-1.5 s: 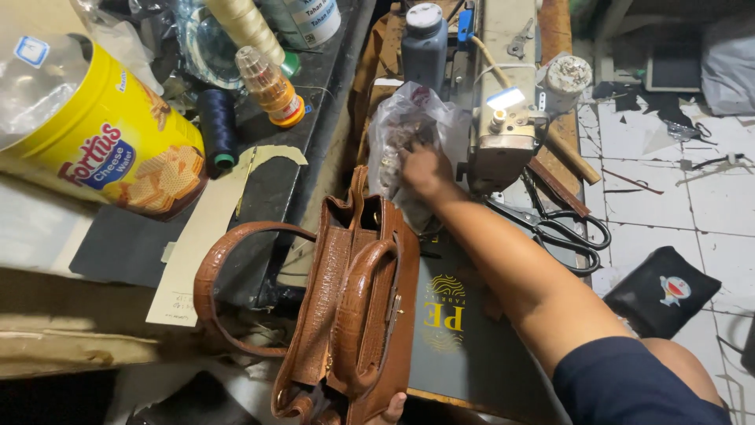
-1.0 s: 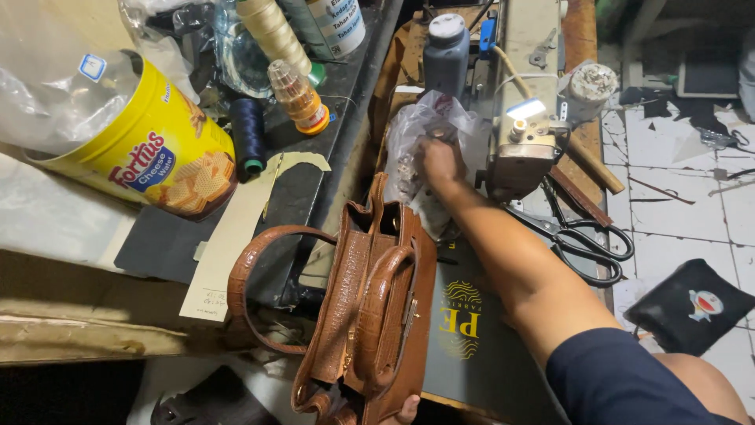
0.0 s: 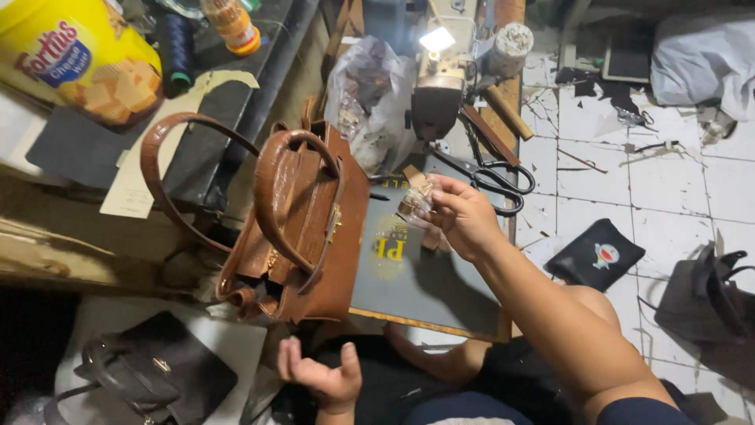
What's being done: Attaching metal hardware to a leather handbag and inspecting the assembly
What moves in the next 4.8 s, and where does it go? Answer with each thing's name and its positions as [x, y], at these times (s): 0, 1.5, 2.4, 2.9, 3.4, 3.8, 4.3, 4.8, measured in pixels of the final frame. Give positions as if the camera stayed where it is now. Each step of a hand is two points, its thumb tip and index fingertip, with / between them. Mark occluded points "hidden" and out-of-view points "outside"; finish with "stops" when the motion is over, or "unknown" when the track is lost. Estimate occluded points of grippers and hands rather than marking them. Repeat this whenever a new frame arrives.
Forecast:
small clear plastic packet: [416, 203] [452, 278] [456, 270] [456, 265] [450, 270] [445, 272] stops
left hand: [350, 345]/[296, 340] [447, 284]/[442, 271] [447, 276]/[444, 273] [438, 274]/[436, 259] [451, 278]/[443, 265] [439, 268]/[436, 258] [439, 271]/[436, 261] [432, 269]/[433, 269]
right hand: [438, 195]/[428, 179] [461, 277]/[456, 262] [468, 260]/[465, 253] [474, 267]/[466, 241] [469, 271]/[460, 250] [464, 267]/[454, 256] [457, 275]/[453, 254] [461, 274]/[451, 260]

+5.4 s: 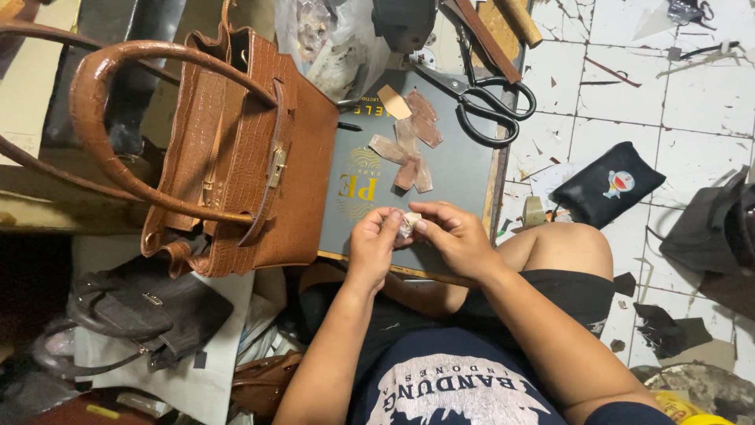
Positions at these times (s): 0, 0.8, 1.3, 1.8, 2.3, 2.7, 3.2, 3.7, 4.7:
left hand: [395, 213]/[402, 212] [410, 223]/[412, 212] [402, 223]/[407, 210] [405, 225]/[405, 209] [401, 220]/[404, 208] [391, 215]/[401, 213] [398, 217]/[402, 213] [400, 217]/[400, 208] [407, 222]/[405, 213]
right hand: [417, 223]/[411, 206] [427, 217]/[423, 197] [429, 212]/[423, 203] [432, 208]/[425, 203] [419, 217]/[417, 206] [420, 215]/[415, 210] [412, 228]/[402, 207] [416, 223]/[410, 215] [419, 220]/[418, 214]

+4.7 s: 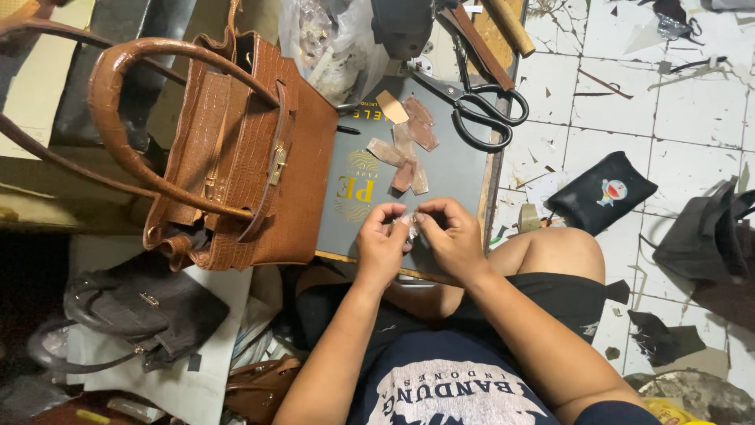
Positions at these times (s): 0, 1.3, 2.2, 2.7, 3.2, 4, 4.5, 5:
small gold padlock: hidden [421, 206] [374, 204] [360, 204] [349, 207] [355, 214] stops
small metal key: hidden hidden hidden hidden hidden hidden [395, 195] [409, 208]
left hand: [406, 221]/[404, 213] [417, 230]/[397, 195] [368, 207]/[375, 199] [352, 209]/[354, 203] [344, 211]/[342, 197] [350, 218]/[349, 201] stops
right hand: [418, 218]/[418, 212] [430, 203]/[435, 189] [406, 212]/[402, 206] [417, 215]/[409, 206] [408, 214]/[396, 208] [380, 219]/[389, 223] [404, 203]/[399, 188] [418, 209]/[415, 198]

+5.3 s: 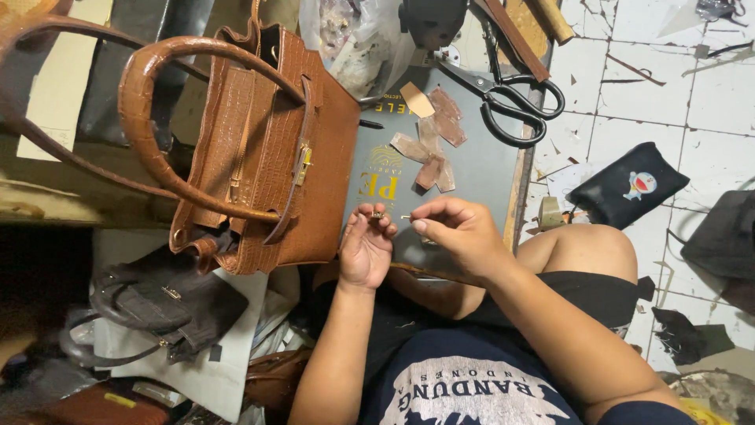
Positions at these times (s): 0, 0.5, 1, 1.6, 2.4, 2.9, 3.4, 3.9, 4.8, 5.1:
small gold padlock: [375, 216] [375, 222] [378, 226] [383, 227] [387, 223] [393, 222] [390, 216] [387, 220] [391, 221] [393, 221]
small metal key: [407, 217] [399, 223] [388, 227] [388, 226] [392, 224] [401, 221] [400, 216] stops
left hand: [364, 216]/[367, 208] [359, 215]/[371, 214] [363, 213]/[378, 216] [367, 213]/[382, 218] [374, 212]/[384, 215] [381, 215]/[389, 212] [384, 221]/[384, 205] stops
right hand: [418, 226]/[418, 215] [411, 227]/[405, 223] [404, 227]/[393, 228] [395, 226]/[388, 230] [402, 229]/[394, 228] [410, 225]/[400, 222] [412, 219]/[402, 218] [401, 218]/[393, 214] [396, 216]/[387, 220] [402, 214]/[393, 220]

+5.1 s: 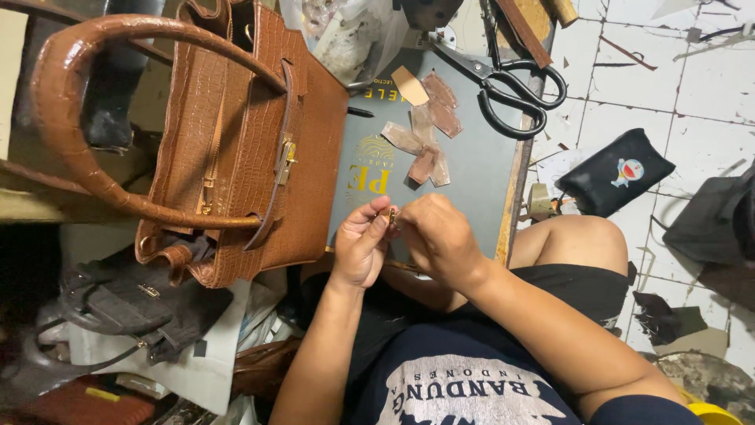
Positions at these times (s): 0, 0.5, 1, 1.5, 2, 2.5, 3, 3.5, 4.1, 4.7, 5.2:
small gold padlock: [390, 216] [387, 214] [387, 214] [389, 209] [383, 210] [386, 215] [385, 218] [365, 216] [309, 157] [309, 164] [305, 169]
left hand: [384, 220]/[384, 201] [387, 219]/[387, 202] [389, 218]/[386, 201] [391, 216]/[383, 196] [372, 210]/[378, 197] [382, 218]/[377, 197] [377, 217]/[380, 201] [356, 218]/[353, 199] [329, 232]/[319, 209] [332, 231]/[322, 209] [326, 227]/[317, 205]
right hand: [405, 214]/[396, 221] [408, 217]/[398, 221] [407, 223]/[407, 222] [411, 220]/[411, 219] [405, 220]/[393, 222] [398, 232]/[391, 211] [399, 220]/[388, 212] [379, 226]/[374, 218] [319, 168]/[319, 164] [315, 178]/[315, 176] [316, 182]/[317, 172]

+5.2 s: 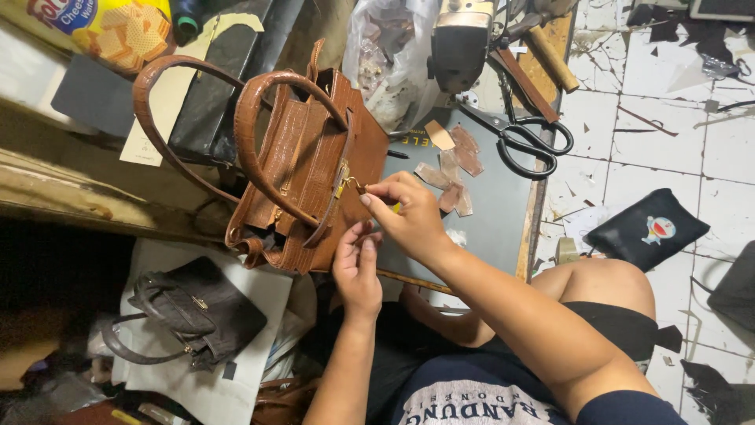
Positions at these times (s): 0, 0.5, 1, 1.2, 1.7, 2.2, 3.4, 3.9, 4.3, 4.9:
small metal key: hidden [374, 176] [370, 180] [370, 181] [380, 186] [383, 193] [376, 196] [373, 192] [374, 189] hidden
left hand: [370, 241]/[363, 223] [353, 222]/[348, 187] [357, 216]/[352, 195] [362, 211]/[351, 191] [366, 200]/[358, 187] [358, 200]/[350, 189] [341, 198]/[357, 179] [341, 199]/[360, 182] [346, 199]/[355, 178] [352, 198]/[359, 180]
right hand: [367, 198]/[368, 191] [368, 190]/[366, 184] [370, 193]/[363, 184] [371, 195]/[365, 186] [393, 195]/[383, 191] [396, 198]/[386, 193] [385, 197]/[378, 193] [382, 193]/[375, 190] [391, 193]/[378, 186] [371, 207]/[374, 184]

